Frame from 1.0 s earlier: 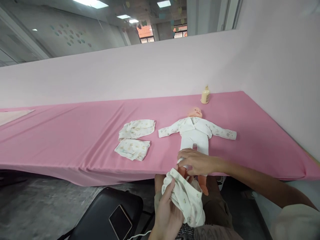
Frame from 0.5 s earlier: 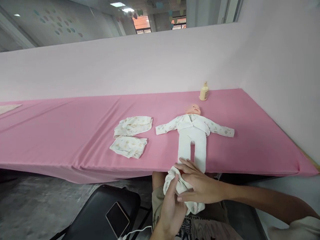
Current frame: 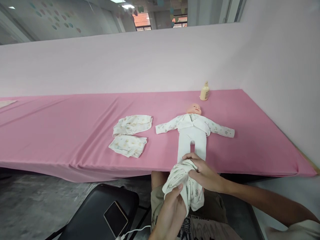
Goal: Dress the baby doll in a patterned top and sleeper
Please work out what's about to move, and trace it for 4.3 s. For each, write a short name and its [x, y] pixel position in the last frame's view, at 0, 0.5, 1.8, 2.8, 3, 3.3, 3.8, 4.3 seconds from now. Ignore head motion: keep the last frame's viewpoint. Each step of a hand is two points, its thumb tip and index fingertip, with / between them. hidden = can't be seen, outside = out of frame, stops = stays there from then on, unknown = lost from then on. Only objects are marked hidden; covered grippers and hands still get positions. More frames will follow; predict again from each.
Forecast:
white patterned baby pants: [186, 183] [186, 179] [183, 164] [181, 163] [183, 178] [186, 181] [193, 175] [194, 171]
left hand: [183, 181]/[184, 164] [185, 179]/[186, 166] [187, 180]/[183, 176] [185, 181]/[183, 171] [196, 169]/[195, 159] [188, 159]/[185, 161] [177, 137]/[174, 140] [181, 141]/[181, 141]
right hand: [190, 172]/[184, 172] [192, 173]/[188, 175] [186, 152]/[187, 153] unknown

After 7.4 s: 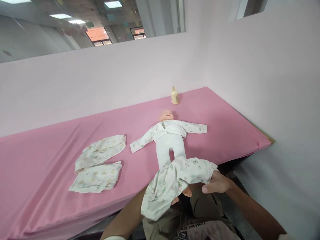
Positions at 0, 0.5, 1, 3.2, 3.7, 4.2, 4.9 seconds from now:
white patterned baby pants: [176, 180] [179, 176] [182, 173] [186, 201] [194, 200] [194, 198] [195, 195]

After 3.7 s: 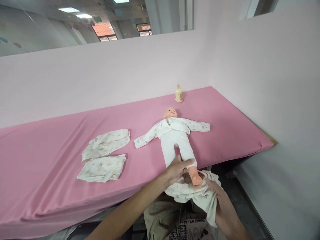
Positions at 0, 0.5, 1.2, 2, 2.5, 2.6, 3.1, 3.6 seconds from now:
white patterned baby pants: [196, 193] [196, 191] [197, 188] [199, 176] [194, 175] [194, 174] [189, 176] [189, 176]
left hand: [195, 159]/[191, 155] [196, 161]/[190, 159] [198, 173]/[192, 157] [193, 176]/[198, 173] [189, 171]/[191, 168] [188, 171]/[190, 164] [185, 166]/[188, 159] [182, 185]/[180, 177]
right hand: [204, 178]/[199, 172] [200, 175]/[194, 168] [198, 171]/[194, 166] [194, 177]/[192, 172] [200, 179]/[198, 175] [202, 185]/[199, 174] [201, 177]/[198, 172] [198, 161]/[194, 156]

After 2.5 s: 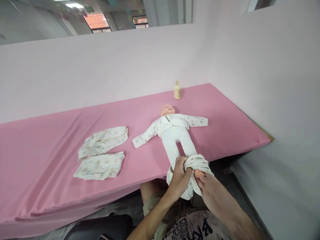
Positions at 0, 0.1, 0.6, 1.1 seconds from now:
left hand: [189, 167]/[191, 164] [188, 167]/[190, 160] [185, 163]/[188, 155] [182, 181]/[180, 173]
right hand: [201, 174]/[198, 170] [203, 180]/[199, 170] [200, 173]/[198, 168] [198, 157]/[193, 152]

